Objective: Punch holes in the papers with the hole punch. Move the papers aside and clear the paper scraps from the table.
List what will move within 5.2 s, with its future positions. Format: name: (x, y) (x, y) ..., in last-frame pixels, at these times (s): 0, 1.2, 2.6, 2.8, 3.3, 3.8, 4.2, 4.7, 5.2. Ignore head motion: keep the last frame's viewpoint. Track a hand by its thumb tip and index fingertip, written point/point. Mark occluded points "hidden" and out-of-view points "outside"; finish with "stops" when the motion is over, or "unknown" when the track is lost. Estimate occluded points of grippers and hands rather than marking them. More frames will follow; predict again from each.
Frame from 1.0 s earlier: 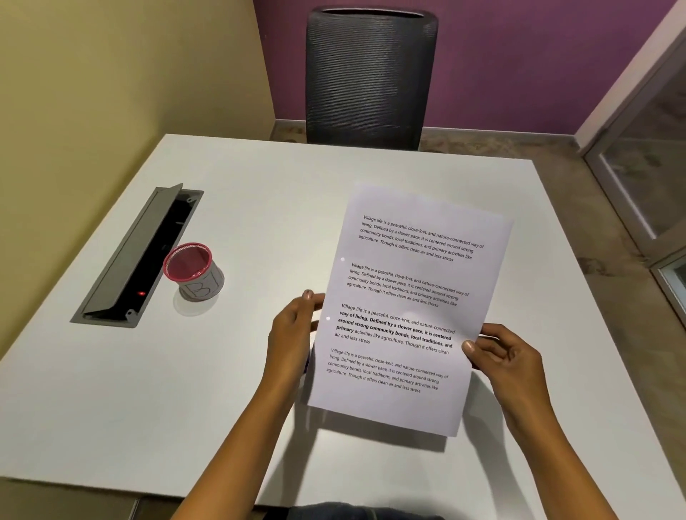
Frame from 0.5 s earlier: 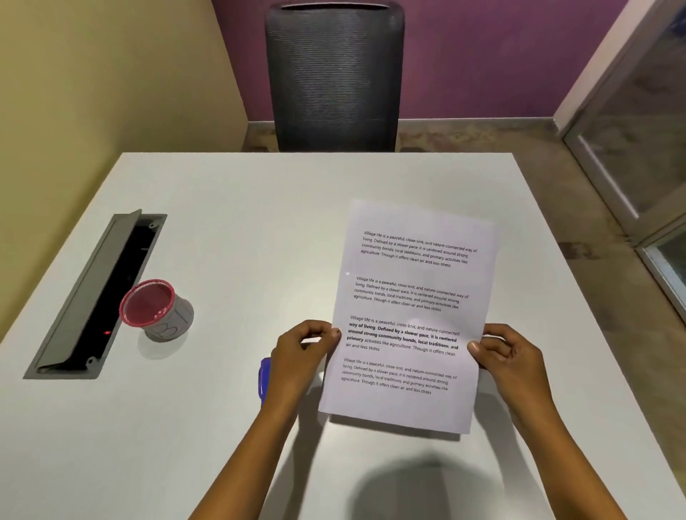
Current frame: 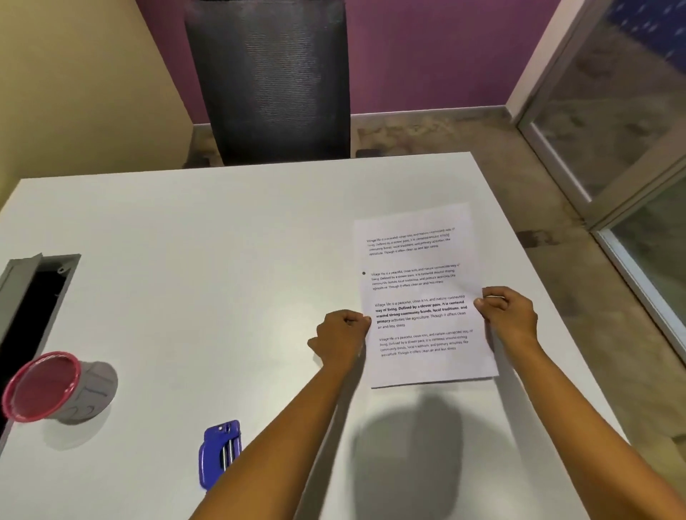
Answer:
blue hole punch: (221, 455) (221, 455) (219, 467) (215, 477) outside outside outside stops
left hand: (365, 318)/(366, 323) (376, 320)/(372, 320) (204, 474)/(212, 474) (199, 484)/(208, 491) outside outside outside (218, 496)/(212, 488) (213, 495)/(222, 495)
right hand: (476, 303)/(480, 295) (472, 313)/(470, 308) (320, 492)/(341, 436) (320, 489)/(341, 436) (323, 488)/(343, 434) (323, 486)/(343, 434) (323, 474)/(333, 434) (241, 436)/(240, 440) (230, 434)/(233, 436)

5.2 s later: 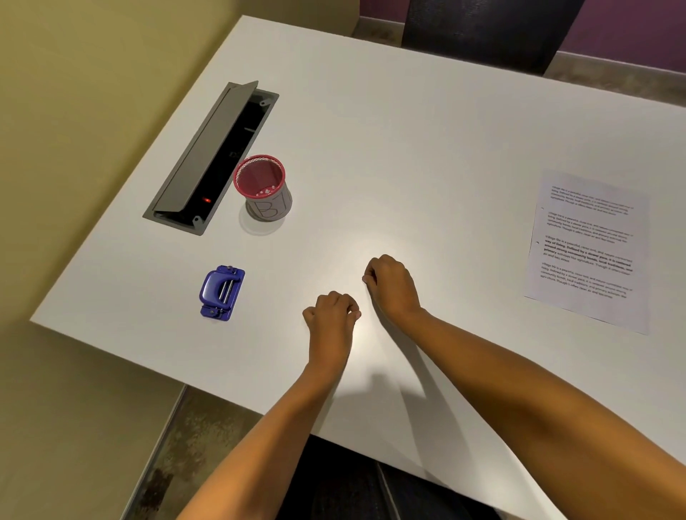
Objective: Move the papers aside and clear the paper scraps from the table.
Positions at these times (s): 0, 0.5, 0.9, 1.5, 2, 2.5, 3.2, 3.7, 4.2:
tiny round paper scrap: (367, 277) (367, 277) (367, 277) (367, 277) (367, 277) hidden hidden (358, 308) hidden
left hand: (350, 310)/(355, 314) (342, 307)/(349, 308) (355, 313)/(352, 312) (332, 302)/(338, 307) (318, 315)/(326, 312) (314, 314)/(324, 311) (339, 303)/(342, 303) (329, 303)/(339, 296) (328, 317)/(309, 287)
right hand: (373, 275)/(373, 279) (390, 274)/(388, 274) (406, 289)/(404, 288) (415, 298)/(407, 297) (386, 288)/(379, 290) (383, 279)/(376, 282) (377, 316)/(375, 308) (365, 307)/(350, 308) (353, 234)/(338, 235)

